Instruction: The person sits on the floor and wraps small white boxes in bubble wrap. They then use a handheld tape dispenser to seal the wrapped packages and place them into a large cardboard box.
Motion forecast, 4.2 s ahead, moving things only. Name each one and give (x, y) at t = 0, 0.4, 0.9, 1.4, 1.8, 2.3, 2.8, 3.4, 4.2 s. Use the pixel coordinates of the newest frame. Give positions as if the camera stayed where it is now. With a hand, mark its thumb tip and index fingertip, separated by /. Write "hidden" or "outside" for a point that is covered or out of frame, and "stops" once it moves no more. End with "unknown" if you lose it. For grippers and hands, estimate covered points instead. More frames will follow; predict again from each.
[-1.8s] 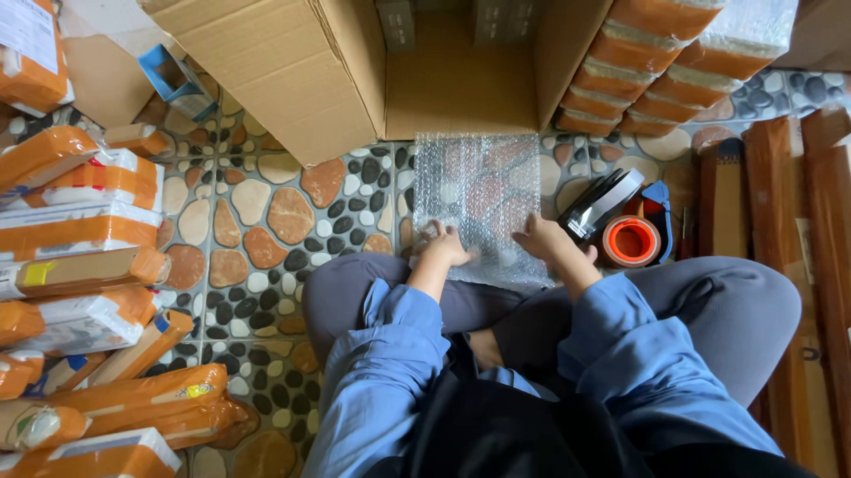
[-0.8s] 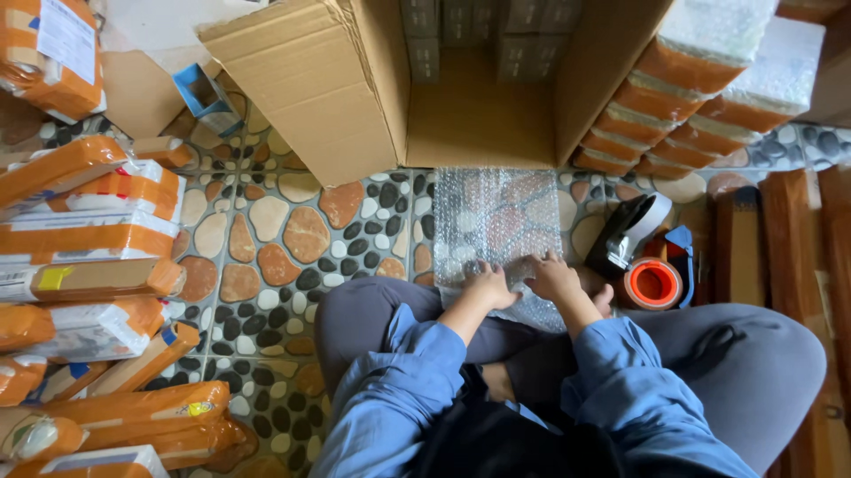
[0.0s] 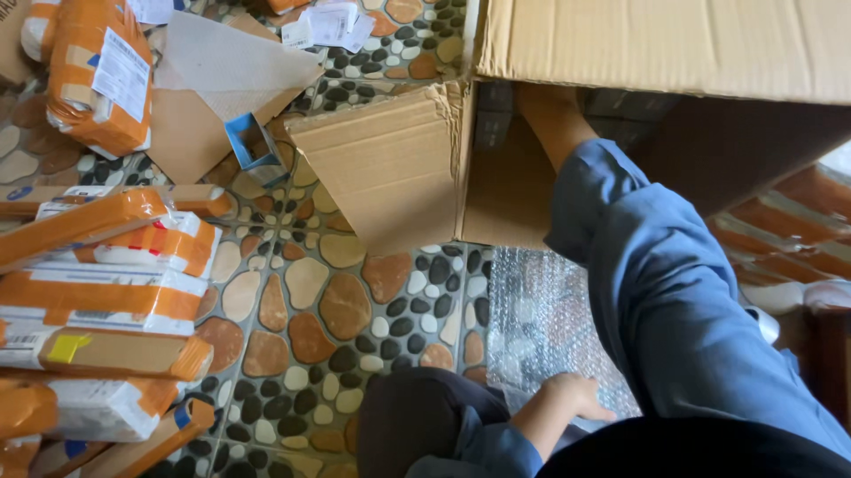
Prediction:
bubble wrap sheet: (548, 325) (532, 317) (530, 312) (575, 314) (597, 397) stops
small white printed product box: hidden hidden (551, 83) (487, 260) (619, 340) (588, 336) (576, 306) (572, 305) (580, 317)
left hand: (618, 417)/(593, 379) (624, 405)/(594, 382) (612, 371)/(591, 350) (597, 371)/(590, 360) (566, 363)/(539, 330) (578, 344)/(529, 310) (545, 333)/(522, 301) (542, 332)/(512, 301) (606, 438)/(571, 365)
right hand: (514, 83)/(522, 71) (506, 76)/(523, 57) (526, 82)/(573, 51) (510, 294)/(531, 253) (626, 373)/(636, 321) (605, 355)/(627, 339) (585, 336)/(607, 310) (587, 335)/(603, 314) (591, 364)/(620, 321)

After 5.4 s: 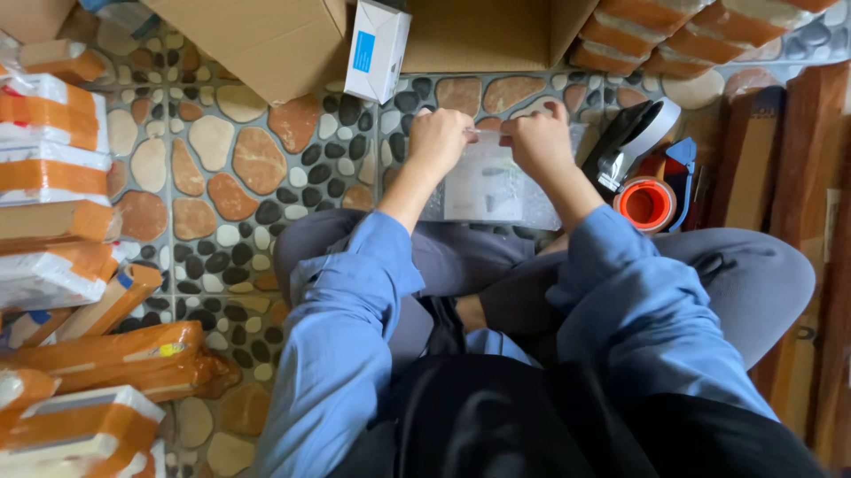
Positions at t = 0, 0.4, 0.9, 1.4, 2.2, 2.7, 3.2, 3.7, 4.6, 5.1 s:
bubble wrap sheet: (489, 179) (482, 185) (507, 178) (507, 176) (492, 183) (484, 191) stops
left hand: (472, 136)/(472, 138) (469, 149)/(467, 149) (468, 154)/(467, 157) (476, 139)/(471, 142) (484, 167)/(482, 161) (472, 191)/(484, 187) (473, 198)/(485, 194) (428, 182)/(441, 182) (489, 200)/(493, 193) (489, 198)/(493, 193)
right hand: (503, 144)/(508, 142) (501, 151)/(507, 148) (455, 171)/(465, 159) (449, 163)/(467, 158) (487, 192)/(476, 188) (494, 189)/(495, 177) (490, 199)/(497, 190) (488, 194)/(497, 199) (615, 164)/(617, 169) (601, 191)/(598, 194)

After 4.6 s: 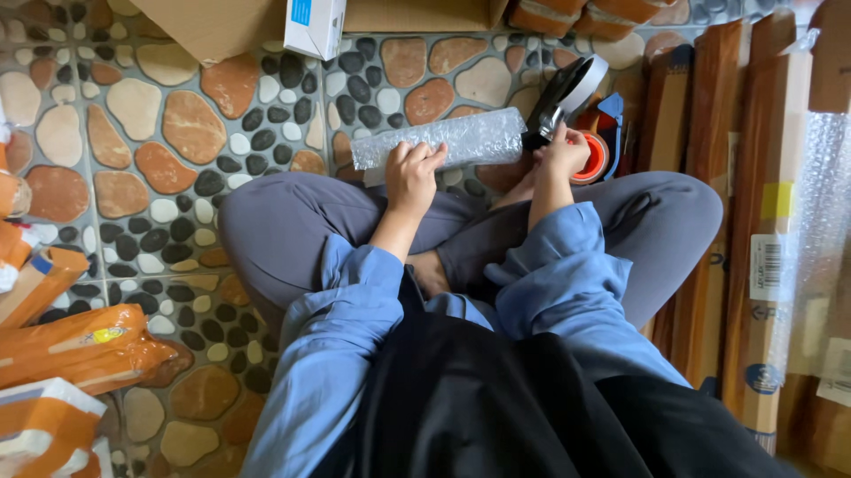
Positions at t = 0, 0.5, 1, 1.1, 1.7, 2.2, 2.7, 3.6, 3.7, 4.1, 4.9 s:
bubble wrap sheet: (440, 142) (441, 141) (442, 143) (439, 142) (440, 141) (460, 148) (412, 120) (447, 141) (449, 144) (451, 156) (459, 151)
small white printed product box: (440, 146) (441, 145) (442, 146) (440, 145) (441, 144) (458, 150) (413, 127) (448, 145) (449, 148) (451, 156) (459, 151)
left hand: (445, 157)/(448, 150) (445, 155)/(448, 149) (440, 155)/(446, 161) (438, 157)/(440, 162) (438, 161)/(431, 146) (384, 130)/(372, 126) (355, 140)/(339, 132) (445, 132)/(437, 115) (446, 136)/(437, 113) (440, 144)/(445, 133) (458, 162)/(456, 140)
right hand: (559, 125)/(562, 130) (548, 152)/(545, 155) (473, 134)/(468, 135) (437, 137)/(439, 146) (440, 161)/(461, 158) (403, 185)/(399, 125) (431, 140)/(477, 78) (461, 130)/(477, 98) (461, 134)/(462, 108) (467, 144)/(457, 133) (553, 130)/(558, 134)

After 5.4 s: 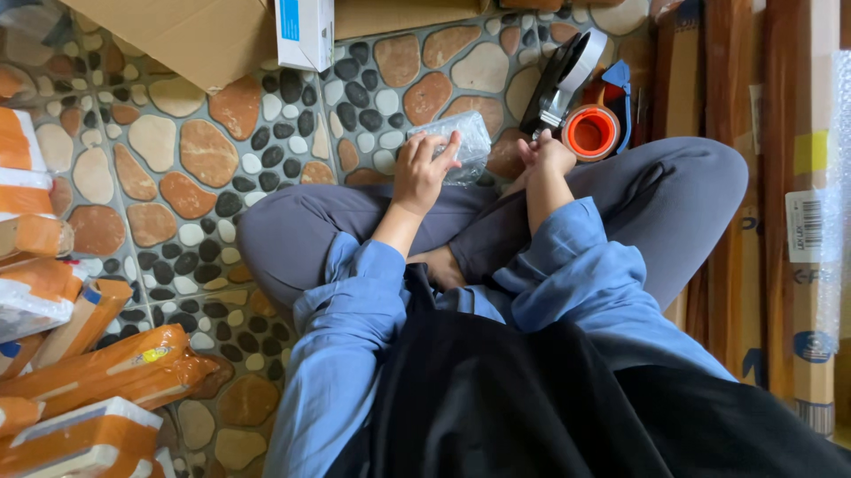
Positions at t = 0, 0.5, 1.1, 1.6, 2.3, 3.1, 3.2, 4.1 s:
bubble wrap sheet: (456, 146) (453, 150) (454, 144) (455, 142) (440, 120) (455, 101) (456, 98) (441, 124)
small white printed product box: (456, 146) (453, 150) (454, 144) (455, 142) (441, 129) (454, 110) (454, 106) (442, 128)
left hand: (465, 163)/(460, 136) (463, 164)/(454, 142) (454, 165)/(437, 134) (445, 142)/(448, 132) (454, 153)/(386, 102) (455, 150)/(408, 118) (454, 147)/(415, 116) (441, 137)/(434, 126)
right hand: (547, 132)/(544, 137) (478, 122)/(476, 136) (455, 153)/(478, 164) (465, 161)/(484, 161) (487, 142)/(482, 114) (493, 146)/(507, 96) (466, 143)/(483, 99) (450, 130)/(462, 129)

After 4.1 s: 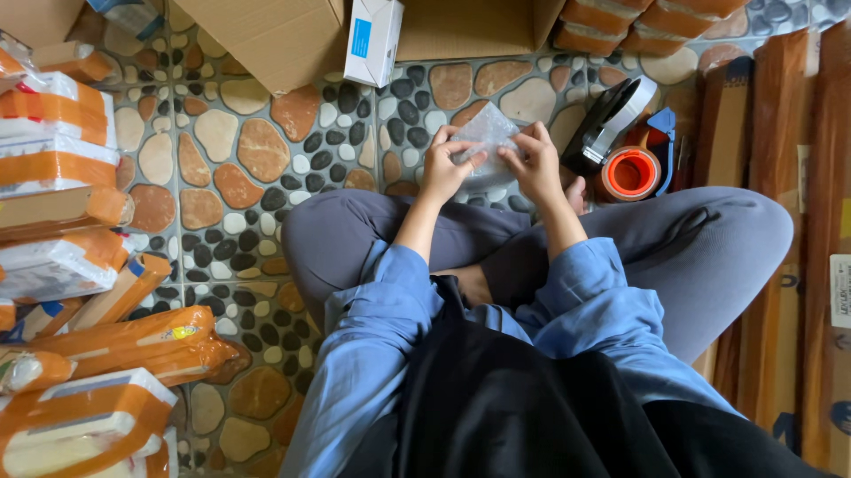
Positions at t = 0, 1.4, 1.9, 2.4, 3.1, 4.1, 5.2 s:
bubble wrap sheet: (487, 143) (495, 157) (496, 155) (495, 153) (496, 155) (493, 144) (476, 126)
small white printed product box: (487, 147) (495, 157) (496, 155) (495, 153) (496, 155) (493, 144) (476, 126)
blue and orange handheld tape dispenser: (637, 166) (637, 166) (637, 166) (637, 166) (637, 166) (640, 162) (532, 144)
left hand: (485, 156)/(480, 145) (493, 174)/(495, 156) (495, 169)/(496, 152) (497, 169)/(496, 161) (501, 177)/(486, 165) (497, 154)/(480, 119) (506, 203)/(527, 101)
right hand: (494, 150)/(506, 150) (571, 146)/(580, 135) (592, 160)/(594, 163) (529, 141)/(529, 148) (498, 170)/(517, 180) (639, 169)/(681, 158) (544, 184)/(516, 132)

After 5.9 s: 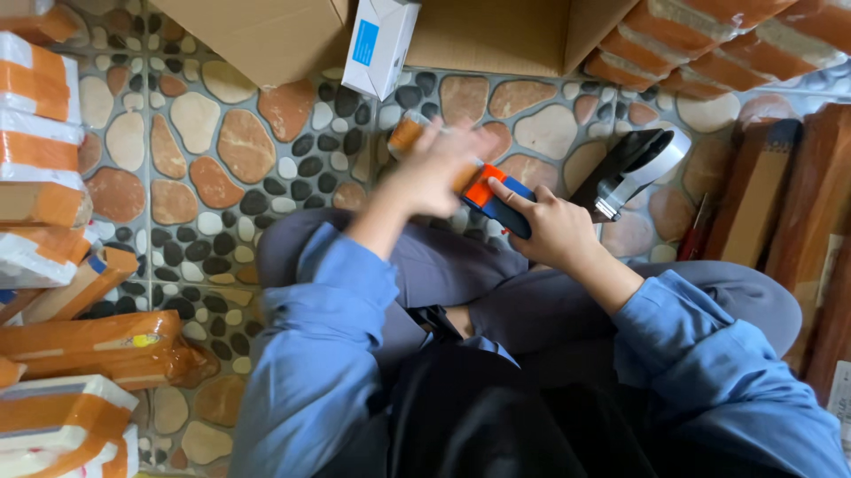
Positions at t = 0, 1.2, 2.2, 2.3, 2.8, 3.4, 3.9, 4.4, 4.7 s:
bubble wrap sheet: (419, 143) (462, 148) (460, 152) (456, 154) (459, 152) (461, 144) (476, 138) (541, 162) outside
small white printed product box: (419, 143) (462, 148) (460, 152) (456, 154) (459, 152) (461, 144) (476, 138) (541, 162) outside
blue and orange handheld tape dispenser: (503, 202) (500, 192) (522, 223) (521, 230) (515, 226) (702, 213) (689, 231) stops
left hand: (442, 194)/(487, 132) (464, 191)/(485, 130) (448, 179)/(469, 122) (441, 172)/(460, 118) (443, 167)/(459, 111) (454, 171)/(453, 103) (471, 168)/(455, 92) (463, 153)/(481, 126) (445, 127)/(469, 101)
right hand: (513, 238)/(494, 182) (517, 227)/(505, 164) (543, 252)/(530, 191) (530, 251)/(525, 199) (518, 237)/(503, 189) (708, 203)/(728, 168) (670, 152)/(719, 101) (579, 195)/(613, 101) outside

